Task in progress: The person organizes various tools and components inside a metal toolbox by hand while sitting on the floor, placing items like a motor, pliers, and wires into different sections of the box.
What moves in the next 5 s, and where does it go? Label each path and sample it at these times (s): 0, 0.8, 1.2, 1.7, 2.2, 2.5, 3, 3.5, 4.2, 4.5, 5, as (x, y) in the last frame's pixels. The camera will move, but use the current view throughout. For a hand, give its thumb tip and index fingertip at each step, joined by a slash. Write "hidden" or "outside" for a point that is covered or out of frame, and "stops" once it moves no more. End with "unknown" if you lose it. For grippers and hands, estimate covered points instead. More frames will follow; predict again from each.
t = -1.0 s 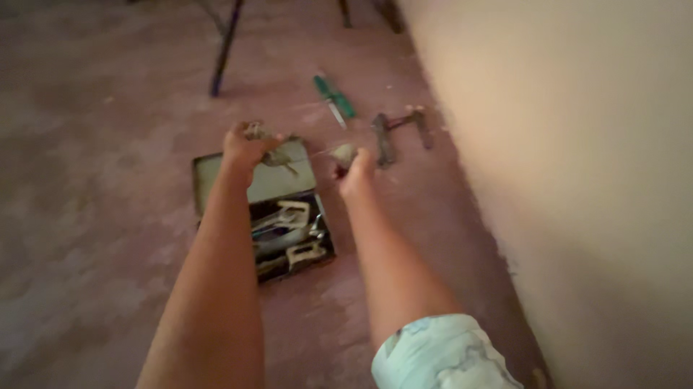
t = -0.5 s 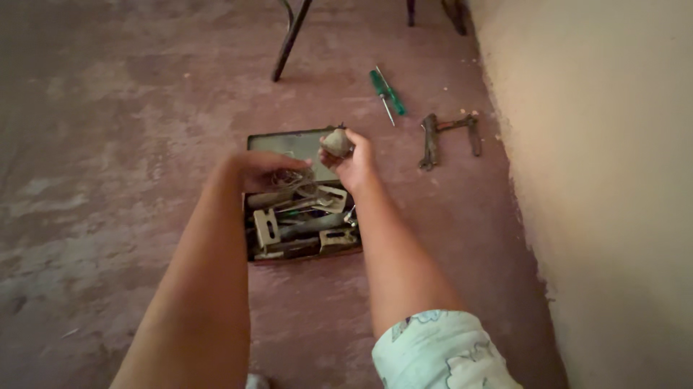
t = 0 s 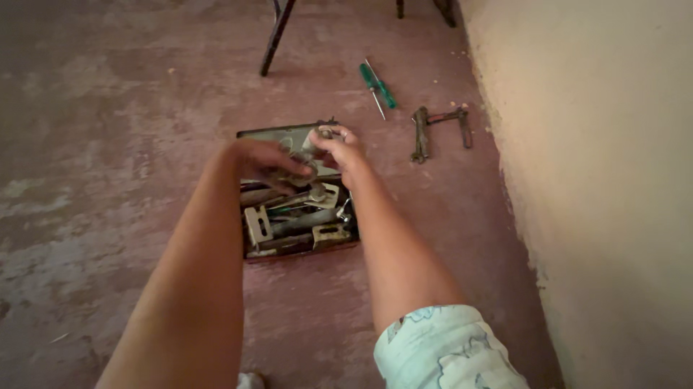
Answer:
tangled bundle of pale cord: (290, 168) (288, 163) (288, 191) (292, 202) (291, 201) (293, 203) (282, 206) stops
conical metal plumb bob: (317, 140) (310, 170) (304, 189) hidden hidden hidden hidden hidden hidden hidden hidden
left hand: (307, 171)/(309, 174) (302, 158)/(292, 146) (286, 206)/(282, 184) (273, 216)/(275, 200) (283, 205)/(283, 185) (288, 203)/(284, 196) (275, 201)/(274, 195) (283, 199)/(282, 190) (349, 158)/(352, 148) (353, 156)/(348, 140) (356, 150)/(351, 129)
right hand: (314, 136)/(321, 131) (299, 161)/(300, 157) (305, 205)/(297, 183) (312, 201)/(292, 188) (302, 212)/(293, 187) (310, 213)/(301, 188) (321, 203)/(309, 197) (326, 199)/(319, 196) (418, 160)/(434, 147) (409, 150)/(433, 135) (419, 149)/(424, 147)

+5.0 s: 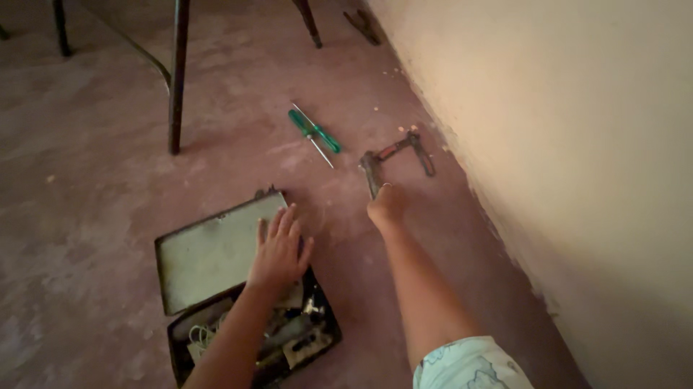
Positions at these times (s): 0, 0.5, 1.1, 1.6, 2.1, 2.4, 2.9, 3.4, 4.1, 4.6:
dark rusty wrench: (372, 178) (372, 204) (268, 312) (271, 296) (259, 303) (255, 306) (258, 304) (254, 305) stops
slim silver double-ended spanner: hidden (348, 186) (365, 238) stops
left hand: (310, 241)/(298, 217) (296, 249)/(277, 198) (249, 273)/(241, 296) (256, 309)/(238, 309) (228, 323)/(220, 312) (227, 326)/(220, 309) (223, 312)/(228, 301) (220, 315)/(230, 300) (219, 327)/(232, 294) (217, 313)/(219, 293)
right hand: (379, 199)/(383, 195) (370, 212)/(368, 205) (306, 294)/(288, 285) (308, 281)/(294, 265) (292, 290)/(284, 277) (287, 289)/(282, 278) (292, 293)/(288, 281) (289, 291)/(283, 284) (287, 291)/(285, 287) (294, 295)/(287, 289)

